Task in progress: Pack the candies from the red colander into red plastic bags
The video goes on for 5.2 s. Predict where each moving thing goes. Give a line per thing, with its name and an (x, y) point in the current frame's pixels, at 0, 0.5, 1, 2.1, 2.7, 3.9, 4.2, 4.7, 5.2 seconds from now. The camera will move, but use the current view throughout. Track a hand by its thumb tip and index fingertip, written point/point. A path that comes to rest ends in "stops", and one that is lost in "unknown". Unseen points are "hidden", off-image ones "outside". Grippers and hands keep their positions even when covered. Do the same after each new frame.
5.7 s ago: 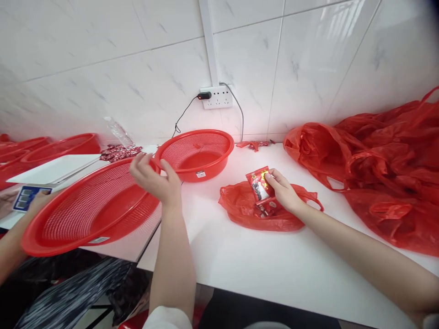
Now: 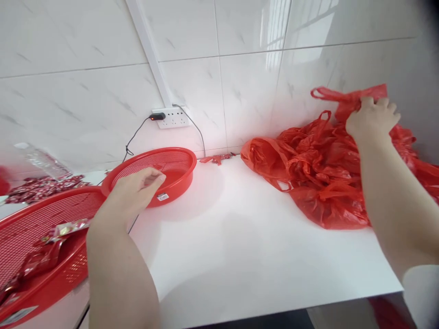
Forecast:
large red colander: (45, 251) outside (5, 292) outside outside (34, 257) stops
small red colander: (154, 175) (154, 175) (160, 180) (161, 184) (159, 182) (195, 172) (182, 174) (176, 168) (170, 167)
red plastic bag: hidden hidden hidden hidden hidden (262, 164) (262, 164) (262, 162) (247, 180)
red plastic bag: hidden hidden hidden hidden hidden hidden hidden (257, 152) (236, 162)
left hand: (164, 178)/(163, 181) (111, 204)/(103, 217) (135, 204)/(129, 213) (198, 191)/(204, 177) (204, 185)/(204, 177) (214, 199)/(220, 191) (166, 189)/(171, 183) (193, 186)/(196, 176) (237, 189)/(238, 190)
right hand: (346, 107)/(325, 108) (235, 156)/(230, 149) (192, 181)/(187, 184) (83, 255)/(68, 274) (67, 277)/(72, 283) unknown

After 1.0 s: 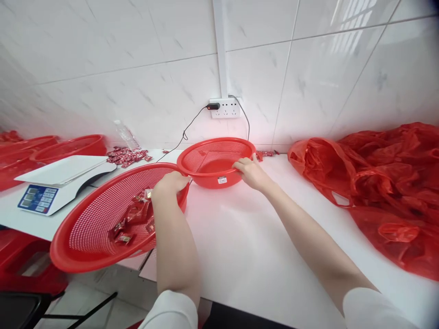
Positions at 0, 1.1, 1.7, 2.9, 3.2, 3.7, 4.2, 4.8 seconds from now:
large red colander: (118, 218) (88, 217) (109, 213) (143, 199) stops
small red colander: (217, 162) (218, 165) (216, 163) (256, 159) (235, 159) (231, 153) (247, 148) (247, 148)
red plastic bag: hidden hidden hidden (322, 165) (322, 165) (322, 162) (311, 179) (307, 187)
red plastic bag: hidden hidden hidden hidden hidden (312, 150) (291, 158) (299, 163)
left hand: (190, 178)/(185, 185) (244, 179)/(250, 167) (250, 175)/(250, 167) (262, 191)/(267, 185) (217, 171)/(219, 167) (239, 174)/(242, 165) (297, 187)/(293, 188) (291, 184)/(289, 177)
right hand: (239, 168)/(233, 171) (170, 208)/(158, 219) (147, 221)/(148, 226) unknown

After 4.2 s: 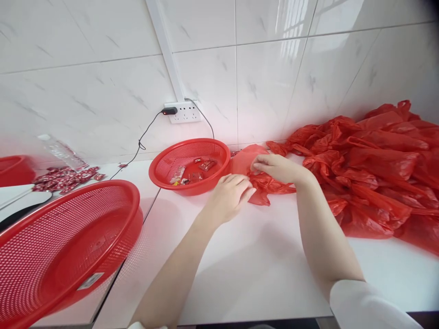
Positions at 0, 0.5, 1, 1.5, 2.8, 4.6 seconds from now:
red plastic bag: (264, 180) (261, 189) (232, 167) (213, 189) (219, 214) (238, 207)
red plastic bag: (250, 160) (258, 164) (262, 182) (251, 152) stops
left hand: (253, 190)/(253, 190) (250, 187)/(249, 180) unknown
right hand: (257, 166)/(254, 171) (254, 173)/(261, 179) (254, 161)/(249, 155) (259, 166)/(259, 168) (249, 175)/(245, 181) unknown

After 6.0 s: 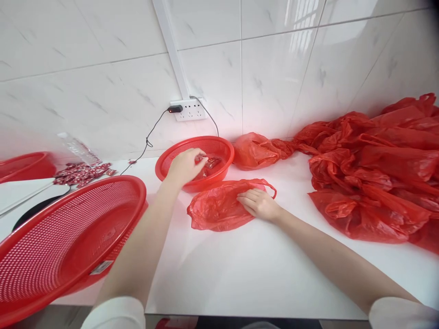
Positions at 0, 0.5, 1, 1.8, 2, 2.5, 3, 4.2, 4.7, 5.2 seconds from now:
bride-and-groom candy packet: hidden hidden (233, 193) (234, 200) (233, 198) (235, 198) (232, 192) (230, 202) (235, 206) (238, 202)
right hand: (244, 203)/(236, 201) (242, 205)/(235, 205) (244, 187)/(240, 199) (236, 201)/(241, 210) (237, 202)/(241, 210) (235, 207)/(240, 214) (237, 201)/(238, 209) (235, 207)/(239, 218) (237, 200)/(237, 206) (242, 195)/(241, 201)

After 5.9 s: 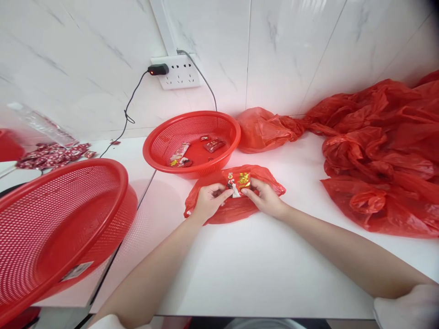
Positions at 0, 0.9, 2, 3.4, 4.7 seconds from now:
left hand: (233, 192)/(230, 194) (237, 198)/(234, 197) (234, 194)/(233, 190) (236, 197)/(235, 192) (238, 206)/(228, 206)
right hand: (242, 190)/(240, 190) (239, 196)/(236, 191) (238, 196)/(239, 199) (242, 188)/(246, 190) (247, 179)/(251, 185)

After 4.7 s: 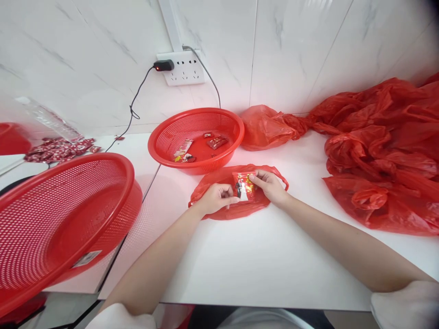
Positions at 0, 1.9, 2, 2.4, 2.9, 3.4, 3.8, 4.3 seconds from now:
bride-and-groom candy packet: (244, 186) (245, 184) (246, 183) (246, 179) (246, 174) stops
red candy packet: hidden (201, 135) (220, 122) (232, 164) (183, 138) (173, 130) stops
small wrapped candy: hidden hidden hidden hidden hidden (219, 155) (213, 133) (233, 178)
left hand: (241, 201)/(231, 201) (208, 134)/(204, 132) (211, 124)/(214, 126) (221, 158)/(221, 156) (187, 142)/(179, 136) (214, 158)/(213, 160) (214, 125)/(221, 127) (230, 172)/(232, 170)
right hand: (250, 175)/(254, 181) (243, 197)/(239, 201) (244, 195)/(240, 199) (241, 195)/(239, 197) (239, 201)/(237, 203) (238, 203)/(236, 206) (239, 198)/(237, 200) (237, 181)/(234, 182)

